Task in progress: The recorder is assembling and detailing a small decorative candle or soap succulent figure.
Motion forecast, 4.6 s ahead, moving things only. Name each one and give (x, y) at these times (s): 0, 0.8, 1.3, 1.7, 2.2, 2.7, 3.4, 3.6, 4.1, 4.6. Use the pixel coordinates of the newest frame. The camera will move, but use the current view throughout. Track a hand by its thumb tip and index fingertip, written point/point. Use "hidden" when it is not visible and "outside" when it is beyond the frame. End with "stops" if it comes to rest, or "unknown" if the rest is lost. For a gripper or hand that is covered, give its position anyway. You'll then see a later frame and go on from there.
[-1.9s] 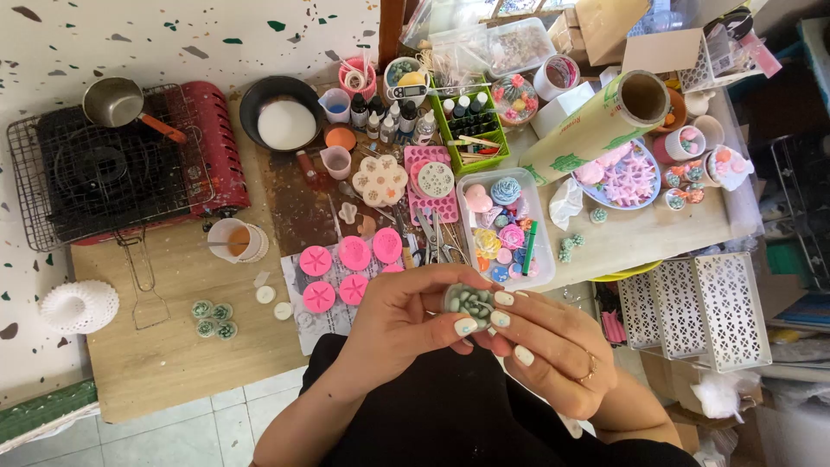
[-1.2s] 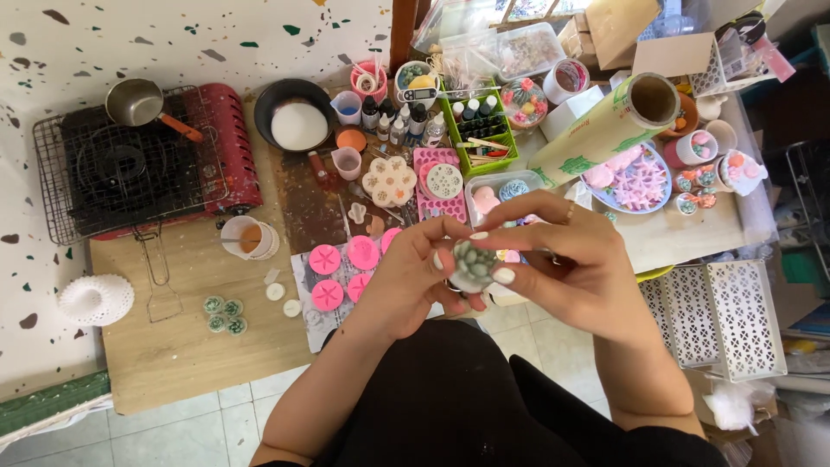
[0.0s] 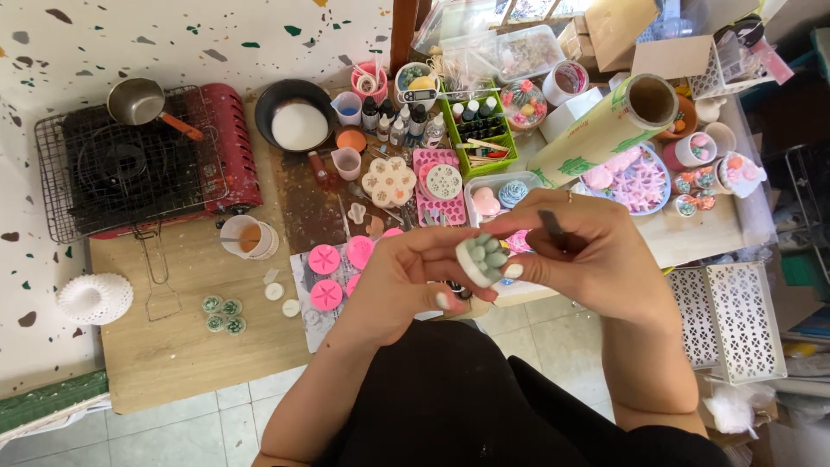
green wax succulent: (488, 257) (491, 319) (492, 319) (505, 317) (513, 324) (508, 314) (508, 318) (508, 312) (503, 302) (500, 291)
white tealight candle in clear cup: (472, 265) (469, 322) (468, 322) (482, 319) (488, 325) (484, 316) (481, 318) (482, 314) (479, 304) (477, 292)
thin metal craft tool: (554, 230) (572, 300) (571, 301) (589, 294) (601, 328) (587, 313) (587, 321) (581, 310) (568, 287) (547, 272)
left hand: (457, 296)/(478, 234) (469, 309)/(477, 282) (468, 310)/(476, 283) (475, 313)/(484, 279) (485, 340)/(493, 283) (482, 346)/(492, 276) (475, 341)/(494, 275) (470, 339)/(494, 271) (472, 328)/(491, 264) (473, 311)/(491, 261)
right hand: (507, 269)/(497, 226) (516, 334)/(508, 293) (515, 331)/(508, 293) (527, 335)/(521, 287) (539, 357)/(532, 300) (525, 342)/(521, 285) (522, 346)/(522, 284) (521, 339)/(520, 279) (517, 335)/(511, 272) (518, 315)/(510, 259)

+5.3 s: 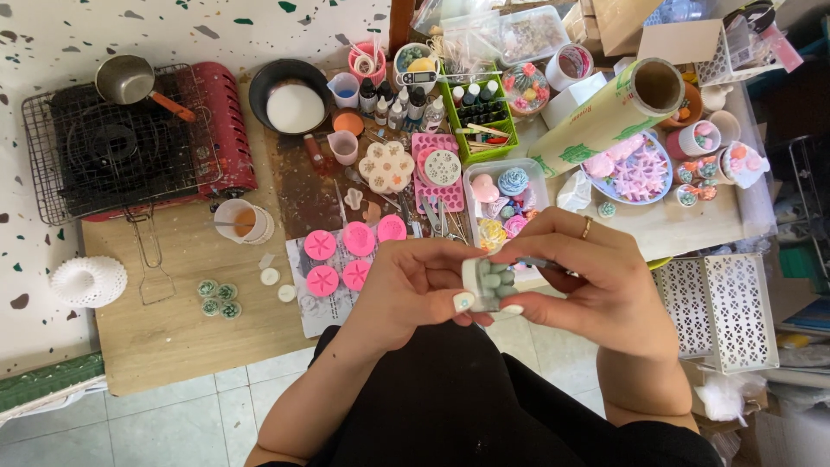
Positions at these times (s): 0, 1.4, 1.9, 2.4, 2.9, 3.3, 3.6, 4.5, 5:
green wax succulent: (494, 283) (528, 287) (504, 278) (481, 277) (493, 298) (462, 335) (359, 305) (275, 327) (268, 330)
white tealight candle in clear cup: (473, 285) (438, 275) (403, 296) (425, 346) (365, 362) (317, 306) (296, 243) (240, 274) (238, 277)
thin metal craft tool: (547, 265) (583, 235) (549, 225) (537, 251) (519, 237) (498, 274) (411, 277) (370, 387) (344, 377)
left hand: (465, 296)/(485, 259) (433, 286)/(454, 247) (399, 327)/(397, 248) (427, 377)/(412, 296) (353, 408)/(348, 318) (291, 338)/(320, 259) (268, 266)/(313, 212) (230, 307)/(236, 234) (230, 304)/(235, 239)
right hand: (511, 307)/(504, 254) (559, 298)/(537, 250) (534, 290)/(506, 248) (496, 293)/(499, 248) (527, 299)/(487, 264) (493, 339)/(460, 299) (387, 301)/(382, 274) (334, 344)/(330, 354) (329, 340)/(301, 349)

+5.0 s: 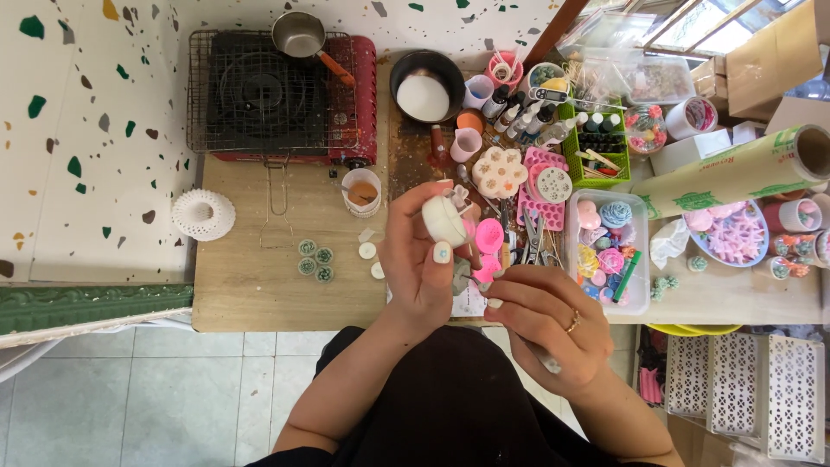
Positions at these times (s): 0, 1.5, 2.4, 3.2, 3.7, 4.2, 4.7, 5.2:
green wax succulent: (460, 276) (431, 290) (406, 290) (265, 306) (299, 278) (313, 277) (316, 277) (333, 276)
white tealight candle in clear cup: (445, 221) (432, 218) (405, 228) (240, 260) (285, 230) (304, 229) (307, 228) (326, 224)
clear plastic pipette: hidden hidden hidden (450, 191) (422, 169) (387, 181) (386, 181) (406, 157)
left hand: (444, 242)/(441, 187) (400, 215)/(462, 190) (376, 222)/(427, 213) (222, 264)/(260, 246) (266, 232)/(304, 217) (282, 230)/(321, 218) (284, 229)/(325, 219) (303, 225)/(346, 212)
right hand: (501, 302)/(496, 300) (516, 288)/(521, 290) (432, 233)/(425, 217) (445, 209)/(459, 207) (437, 172)/(442, 168) (380, 177)/(388, 176) (379, 181)/(386, 178) (411, 153)/(413, 147)

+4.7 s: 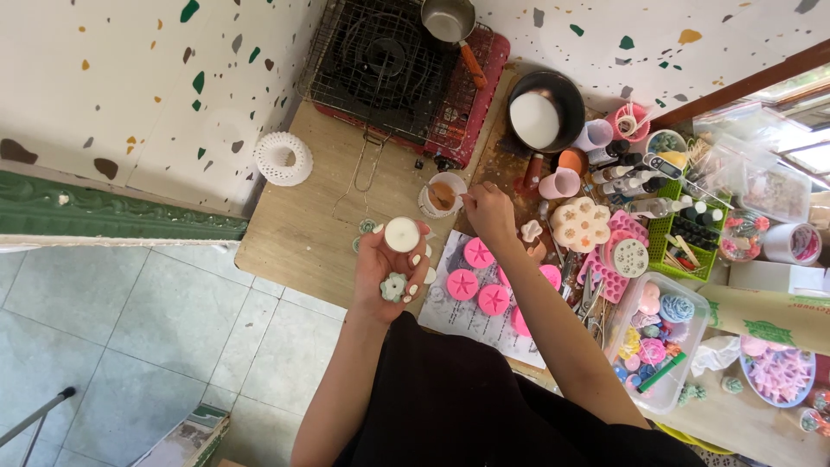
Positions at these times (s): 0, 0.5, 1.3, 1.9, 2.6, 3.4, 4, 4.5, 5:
green wax succulent: (393, 287) (413, 295) (464, 302) (466, 303) (466, 305) (440, 294) (422, 293) (436, 297) (488, 305)
white tealight candle in clear cup: (402, 235) (425, 240) (483, 247) (485, 248) (487, 250) (454, 240) (431, 238) (448, 241) (497, 243)
clear plastic pipette: (462, 195) (500, 186) (576, 279) (576, 285) (580, 283) (559, 227) (488, 203) (498, 200) hidden
left hand: (379, 226)/(424, 233) (402, 232)/(449, 237) (462, 236)/(499, 238) (463, 237)/(502, 240) (465, 239)/(505, 242) (435, 231)/(472, 232) (407, 225)/(449, 228) (426, 228)/(469, 234) (472, 236)/(512, 229)
right hand: (463, 197)/(470, 196) (520, 193)/(523, 187) (619, 295)/(638, 282) (614, 304)/(639, 288) (623, 302)/(647, 287) (620, 247)/(628, 236) (498, 204)/(503, 204) (512, 210)/(518, 213) (550, 305)/(569, 289)

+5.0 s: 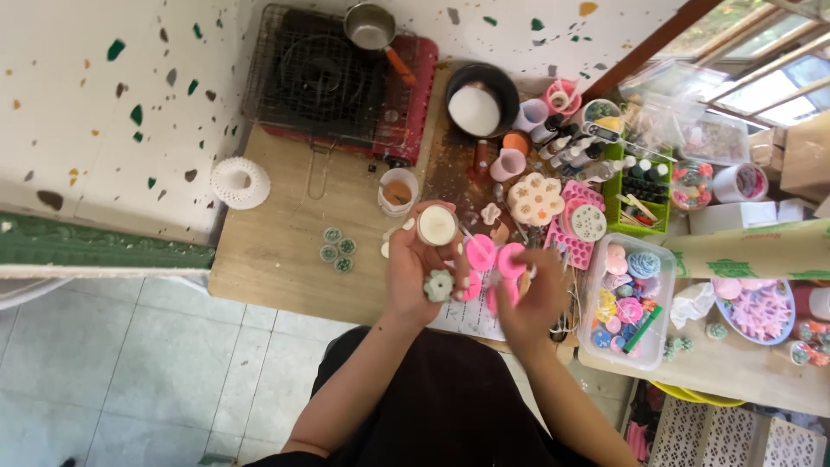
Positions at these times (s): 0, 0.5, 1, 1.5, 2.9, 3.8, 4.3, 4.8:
green wax succulent: (438, 285) (465, 283) (550, 268) (565, 257) (528, 262) (527, 268) (524, 271) (521, 275)
white tealight candle in clear cup: (436, 226) (467, 221) (478, 232) (507, 252) (509, 261) (511, 268) stops
left hand: (411, 222)/(448, 210) (441, 218)/(478, 202) (453, 227)/(492, 214) (480, 244)/(520, 236) (483, 253)/(520, 237) (491, 256)/(533, 240) (491, 256)/(532, 245) (487, 261)/(519, 233)
right hand: (504, 277)/(517, 258) (465, 305)/(478, 263) (534, 288)/(576, 256) (564, 281)/(577, 236) (541, 287)/(531, 246) (537, 294)/(530, 254) (542, 290)/(529, 262) (536, 292)/(523, 269)

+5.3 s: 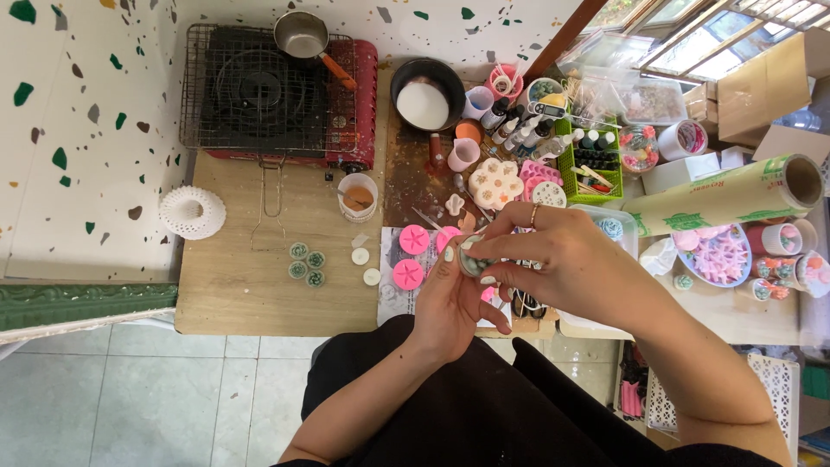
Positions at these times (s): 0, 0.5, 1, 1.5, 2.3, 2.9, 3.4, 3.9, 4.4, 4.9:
green wax succulent: (477, 259) (484, 263) (484, 267) (483, 267) (532, 225) (548, 248) (657, 275) (644, 310) (647, 291) (647, 291)
white tealight candle in clear cup: (469, 259) (477, 263) (477, 265) (477, 266) (522, 239) (537, 259) (645, 279) (641, 313) (645, 295) (645, 295)
left hand: (444, 248)/(482, 228) (448, 252)/(488, 233) (451, 254)/(491, 248) (452, 255)/(491, 249) (483, 217)/(543, 222) (506, 235)/(548, 230) (587, 258)/(604, 286) (453, 259)/(449, 252) (432, 253)/(431, 251) (398, 275)/(392, 272)
right hand: (488, 277)/(472, 253) (499, 278)/(484, 250) (501, 281)/(486, 259) (498, 281)/(485, 259) (577, 238)/(543, 208) (586, 265)/(565, 234) (656, 299)/(687, 221) (635, 312)/(660, 302) (640, 313)/(639, 315) (616, 304)/(616, 285)

